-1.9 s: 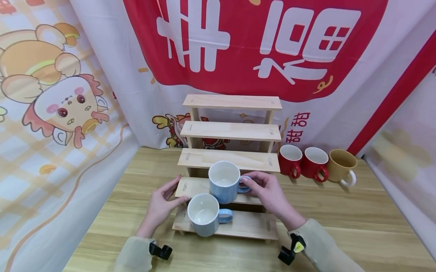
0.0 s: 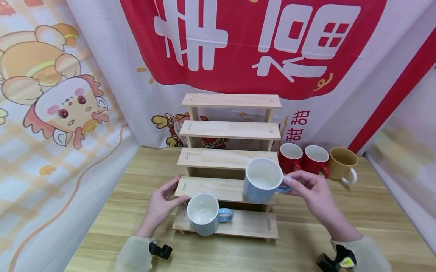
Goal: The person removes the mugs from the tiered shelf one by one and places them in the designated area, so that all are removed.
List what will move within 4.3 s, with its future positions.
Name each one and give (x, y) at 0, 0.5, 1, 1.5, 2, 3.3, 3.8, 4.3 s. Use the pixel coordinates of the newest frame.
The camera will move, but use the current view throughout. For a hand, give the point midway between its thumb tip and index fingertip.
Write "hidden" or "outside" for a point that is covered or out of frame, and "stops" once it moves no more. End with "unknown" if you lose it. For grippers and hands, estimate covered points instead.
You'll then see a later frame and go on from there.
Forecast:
light blue mug: (262, 181) (285, 174) (308, 166) (321, 162) (311, 170) (296, 187) (295, 190) (296, 191)
right hand: (280, 177) (305, 174) (330, 171) (342, 166) (329, 175) (307, 192) (302, 198) (306, 196)

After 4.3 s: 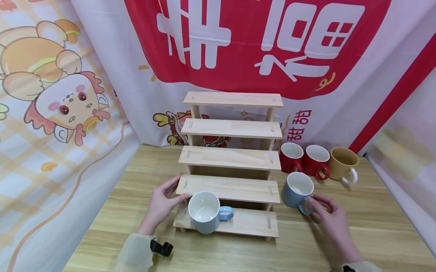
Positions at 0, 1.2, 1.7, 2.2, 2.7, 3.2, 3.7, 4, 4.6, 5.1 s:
right hand: (307, 196) (288, 175) (263, 187) (246, 196) (235, 206) (229, 210) (222, 209) stops

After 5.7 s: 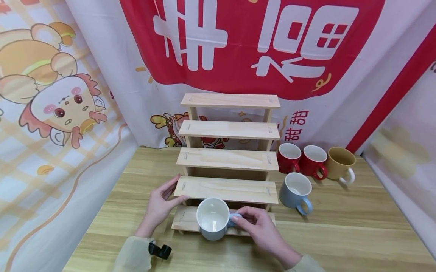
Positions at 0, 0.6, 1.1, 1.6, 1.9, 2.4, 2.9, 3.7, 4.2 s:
light blue mug: (213, 219) (240, 221) (269, 214) (300, 195) (317, 184) (339, 172) (332, 181) (325, 189) (325, 189)
right hand: (228, 217) (255, 218) (286, 211) (319, 198) (337, 190) (354, 180) (344, 188) (333, 195) (333, 196)

